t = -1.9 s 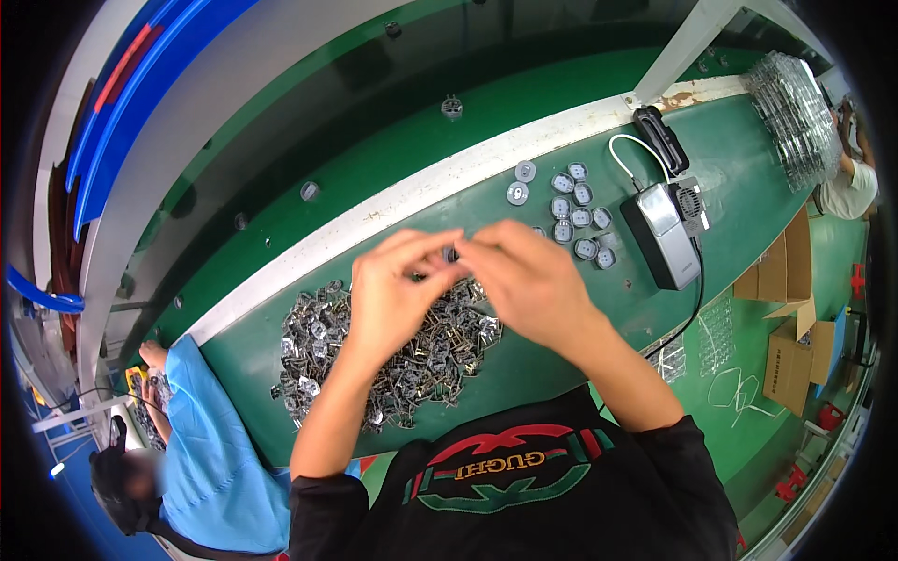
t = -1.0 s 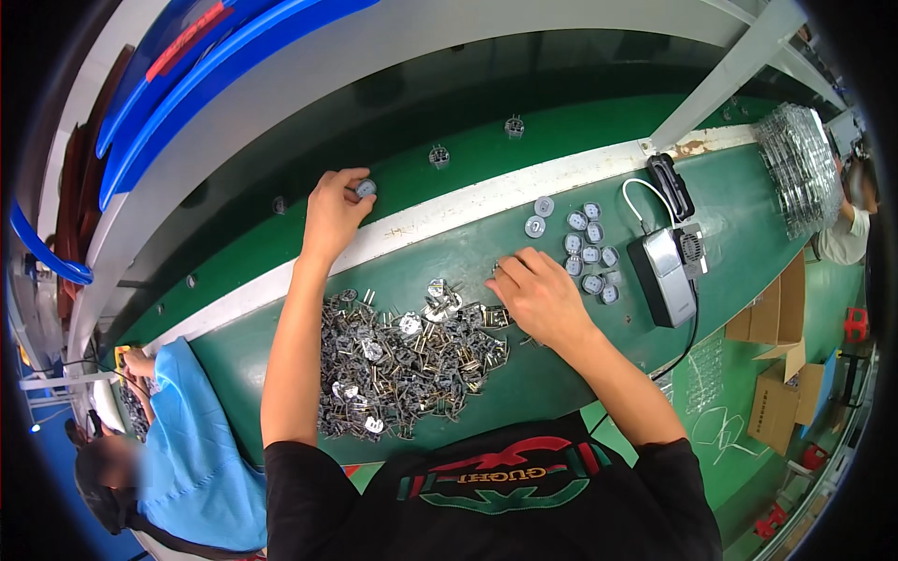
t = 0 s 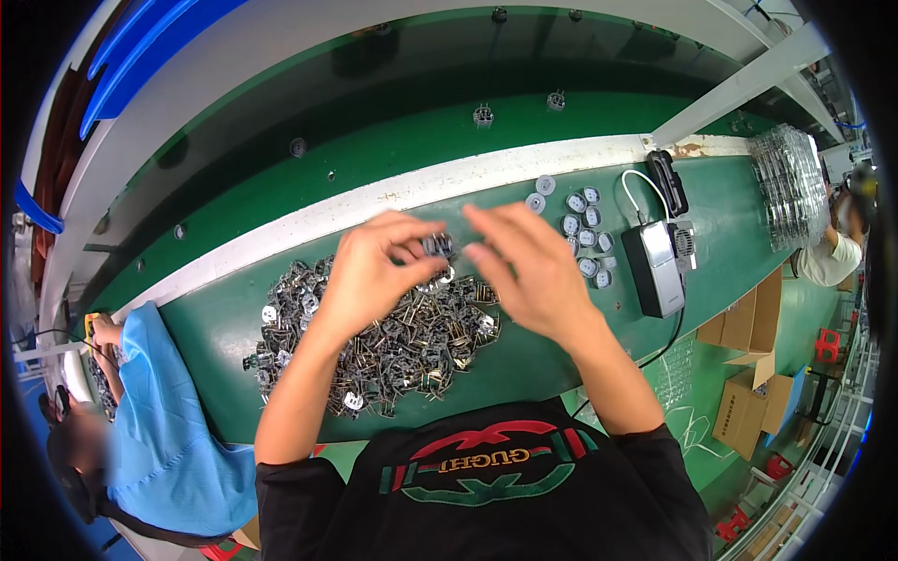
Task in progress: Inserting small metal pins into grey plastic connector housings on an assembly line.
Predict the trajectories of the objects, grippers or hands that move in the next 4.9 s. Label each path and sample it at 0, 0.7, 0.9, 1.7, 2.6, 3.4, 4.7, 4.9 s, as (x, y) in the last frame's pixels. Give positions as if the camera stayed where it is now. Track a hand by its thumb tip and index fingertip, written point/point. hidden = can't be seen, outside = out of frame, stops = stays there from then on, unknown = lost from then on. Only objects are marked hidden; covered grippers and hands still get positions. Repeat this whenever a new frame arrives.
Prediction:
grey plastic connector housing: (438, 245) (629, 102) stops
grey plastic connector housing: (297, 147) (319, 139) (334, 147) (453, 286) (360, 143) (545, 102) stops
grey plastic connector housing: (180, 231) (180, 231) (180, 231) (180, 231) (180, 231) (299, 195) (393, 201) (303, 160)
metal pin insert: (439, 243) (395, 133) stops
metal pin insert: hidden (506, 260) (498, 264) (457, 284) (362, 140) (547, 100) stops
metal pin insert: hidden hidden hidden hidden (496, 292) (513, 266) (391, 197) (304, 158)
left hand: (435, 264)/(439, 225) (321, 151)/(310, 128) (340, 160)/(331, 138) (462, 304)/(436, 273) (369, 158)/(356, 133) (309, 208)/(307, 180) (383, 209)/(380, 178) (327, 165)/(317, 146)
right hand: (480, 252)/(476, 229) (519, 265)/(516, 252) (518, 284)/(506, 271) (467, 286)/(475, 273) (508, 308)/(504, 297) (522, 282)/(525, 257) (532, 278)/(519, 257) (518, 306)/(506, 292)

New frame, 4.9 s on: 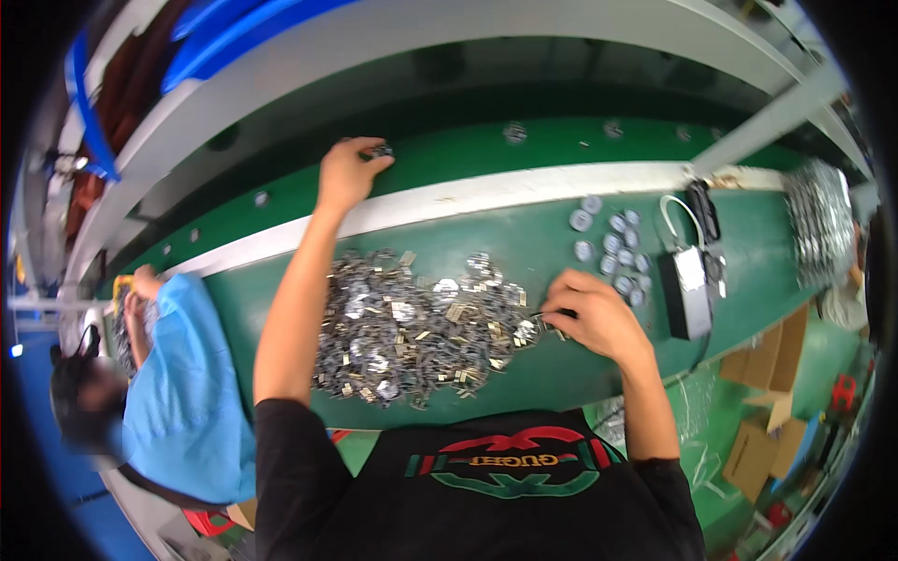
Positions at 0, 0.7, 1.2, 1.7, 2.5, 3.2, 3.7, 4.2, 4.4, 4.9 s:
grey plastic connector housing: (382, 151) (637, 123) stops
grey plastic connector housing: (261, 198) (284, 186) (480, 265) (520, 297) (546, 190) (557, 127) stops
grey plastic connector housing: (577, 336) (577, 336) (577, 336) (577, 336) (577, 336) (567, 317) (559, 304) (559, 317) (563, 314) (564, 312)
metal pin insert: (382, 150) (610, 153) stops
metal pin insert: (543, 318) (560, 304) (527, 285) (513, 298) (542, 196) (557, 125) stops
metal pin insert: hidden hidden hidden hidden (621, 312) (650, 327) (621, 320) (620, 324) (618, 327) (592, 321)
left hand: (391, 163)/(382, 144) (292, 186)/(283, 179) (472, 294)/(474, 239) (515, 320)/(516, 277) (437, 190)/(427, 167) (580, 337)/(600, 303) (549, 302)/(568, 275) (541, 325)/(561, 284) (546, 326)/(555, 279) (549, 334)/(548, 292)
right hand: (558, 316)/(548, 301) (564, 307)/(550, 292) (538, 296)/(543, 281) (521, 304)/(525, 283) (600, 322)/(598, 302) (623, 326)/(636, 303) (596, 323)/(613, 310) (599, 317)/(617, 307) (595, 321)/(616, 316) (576, 313)/(595, 316)

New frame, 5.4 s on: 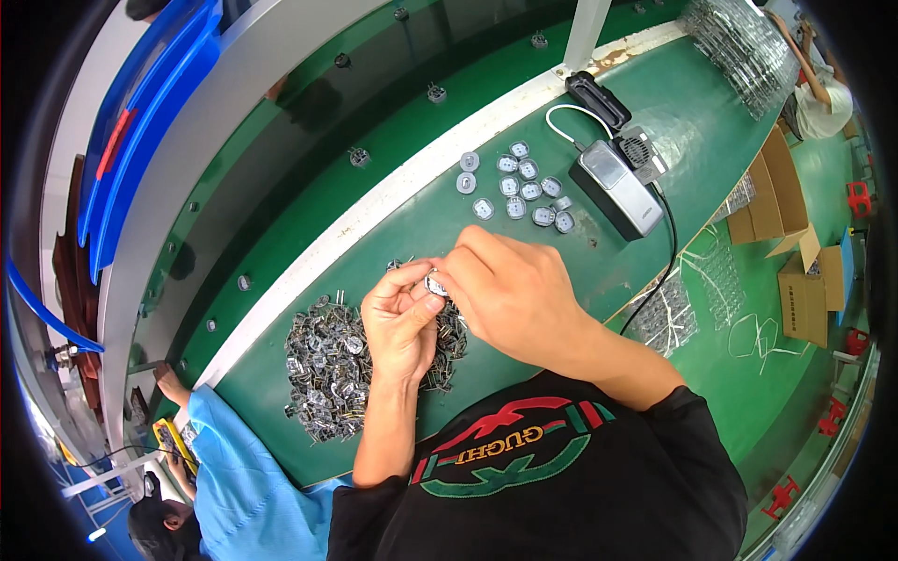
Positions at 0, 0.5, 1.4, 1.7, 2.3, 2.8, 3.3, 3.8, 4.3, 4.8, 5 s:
grey plastic connector housing: (436, 283) (444, 287) (322, 174) stops
grey plastic connector housing: (244, 282) (244, 282) (262, 254) (264, 253) (239, 273) (238, 272) (223, 277) stops
grey plastic connector housing: (210, 324) (210, 324) (210, 324) (210, 324) (210, 324) (210, 324) (210, 324) (176, 316) (196, 313) (207, 309) (222, 293)
metal pin insert: (438, 283) (444, 287) (327, 170) stops
metal pin insert: hidden hidden (449, 306) (432, 278) (222, 276) (236, 272) (223, 275) stops
metal pin insert: hidden hidden hidden hidden hidden hidden (267, 323) (241, 309) (210, 303) (209, 306) (222, 291)
left hand: (440, 305)/(422, 268) (443, 303)/(428, 259) (271, 251)/(260, 238) (281, 254)/(272, 242) (305, 252)/(287, 248) (310, 247)/(294, 242) (263, 271)/(251, 250) (284, 259)/(265, 234) (301, 253)/(268, 227) (295, 245)/(269, 222) (242, 251)/(230, 241)
right hand: (455, 285)/(471, 279) (456, 292)/(459, 278) (495, 301)/(474, 290) (480, 280)/(478, 267) (291, 235)/(295, 230) (300, 237)/(304, 231) (360, 298)/(348, 296) (338, 260)/(321, 257) (286, 239)/(262, 230) (303, 256)/(278, 240) (342, 303)/(328, 298)

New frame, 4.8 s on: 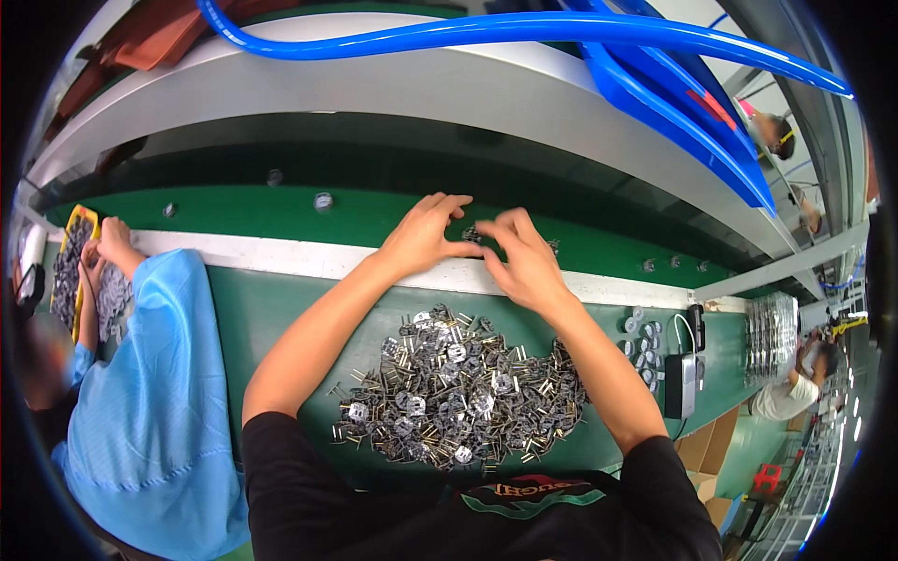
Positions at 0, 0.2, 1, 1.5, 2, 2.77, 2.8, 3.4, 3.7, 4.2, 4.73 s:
grey plastic connector housing: (471, 234) (590, 274) stops
grey plastic connector housing: (323, 202) (323, 202) (378, 218) (404, 229) (407, 231) (601, 272) stops
grey plastic connector housing: (275, 177) (275, 177) (275, 177) (275, 177) (275, 177) (392, 202) (399, 203) (428, 233) (424, 236) (423, 231) (548, 235)
grey plastic connector housing: (170, 210) (170, 210) (170, 210) (170, 210) (170, 210) (170, 210) (170, 210) (170, 210) (170, 210) (170, 210) (298, 218)
metal pin insert: (471, 233) (590, 272) stops
metal pin insert: hidden (473, 324) (511, 295) (416, 230) (409, 229) (601, 271) stops
metal pin insert: hidden hidden hidden hidden hidden (494, 318) (493, 317) (454, 247) (425, 232) (423, 229) (548, 232)
left hand: (470, 240)/(466, 196) (418, 187)/(413, 164) (376, 223)/(360, 196) (397, 229)/(384, 210) (415, 231)/(400, 214) (371, 198)/(371, 171) (375, 203)/(375, 176) (417, 235)/(399, 217) (423, 240)/(405, 221) (420, 229)/(405, 208) (292, 217)/(288, 192)
right hand: (486, 261)/(479, 225) (482, 330)/(468, 314) (502, 296)/(503, 286) (412, 211)/(415, 208) (414, 211)/(420, 208) (491, 322)/(477, 309) (492, 319)/(477, 307) (446, 238)/(445, 229) (426, 217)/(428, 217) (430, 221)/(433, 210) (470, 316)/(463, 303)

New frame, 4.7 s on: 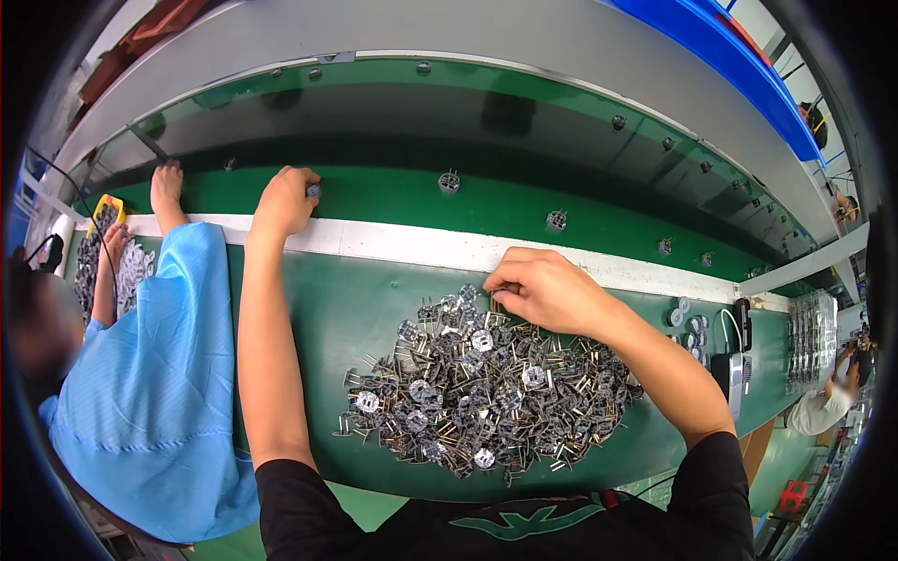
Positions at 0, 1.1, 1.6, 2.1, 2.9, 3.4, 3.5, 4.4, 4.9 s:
grey plastic connector housing: (313, 191) (456, 206) (452, 213) (563, 205) stops
grey plastic connector housing: (230, 164) (230, 164) (230, 164) (230, 164) (422, 197) (457, 207) (458, 210) (486, 195) (486, 195)
grey plastic connector housing: hidden (253, 164) (253, 164) (253, 164) (253, 164) (253, 164) (253, 164) (253, 164) (369, 174)
metal pin insert: (491, 292) (462, 206) (453, 213) (563, 202) stops
metal pin insert: hidden hidden hidden hidden (522, 256) (462, 209) (460, 211) (486, 193) (486, 193)
left hand: (316, 203)/(312, 178) (466, 222)/(443, 203) (464, 227)/(441, 210) (378, 159)/(335, 144) (425, 210)/(417, 189) (459, 225)/(444, 207) (462, 225)/(444, 209) (369, 157)/(340, 142) (370, 177)/(355, 163)
right hand: (499, 301)/(492, 287) (470, 202)/(473, 201) (461, 210)/(466, 204) (509, 316)/(499, 302) (514, 267)/(503, 259) (468, 208)/(473, 207) (467, 207)/(472, 207) (527, 312)/(534, 301) (547, 328)/(530, 315)

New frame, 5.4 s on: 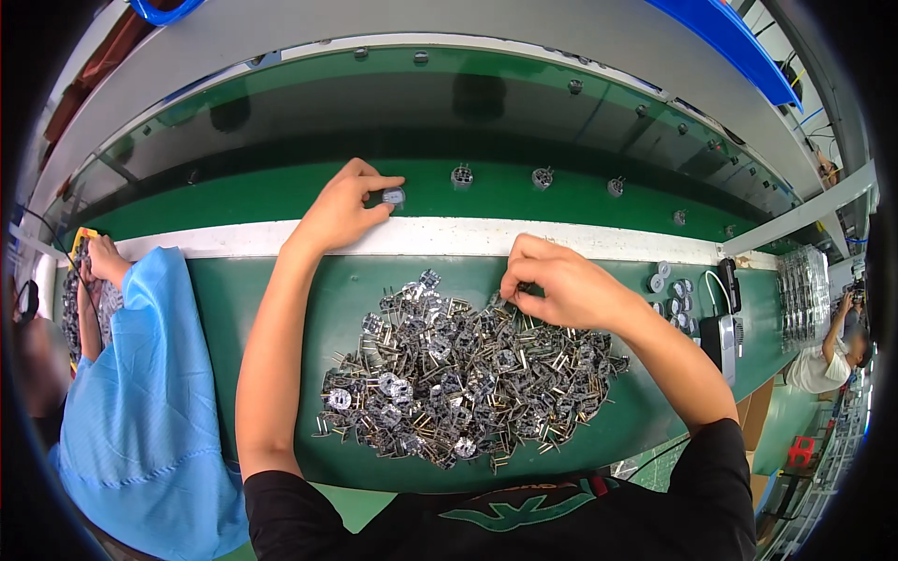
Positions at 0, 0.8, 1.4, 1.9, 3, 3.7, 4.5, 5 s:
grey plastic connector housing: (393, 196) (416, 189) (425, 191) (423, 195) (399, 164) stops
grey plastic connector housing: hidden (220, 149) (220, 149) (220, 149) hidden (396, 192) (425, 199) (363, 146)
metal pin insert: (502, 299) (436, 188) (426, 195) (425, 196) (398, 161) stops
metal pin insert: hidden hidden hidden hidden (503, 306) (451, 194) (430, 198) (362, 143)
left hand: (389, 207)/(397, 180) (428, 208)/(412, 181) (436, 211)/(411, 193) (431, 208)/(413, 193) (283, 157)/(269, 143) (399, 203)/(407, 168) (423, 208)/(417, 160) (334, 153)/(322, 123)
right hand: (516, 301)/(502, 293) (441, 183)/(447, 178) (435, 188)/(440, 186) (433, 190)/(440, 188) (517, 302)/(493, 294) (442, 200)/(435, 198) (429, 191)/(432, 190) (455, 244)/(438, 227)

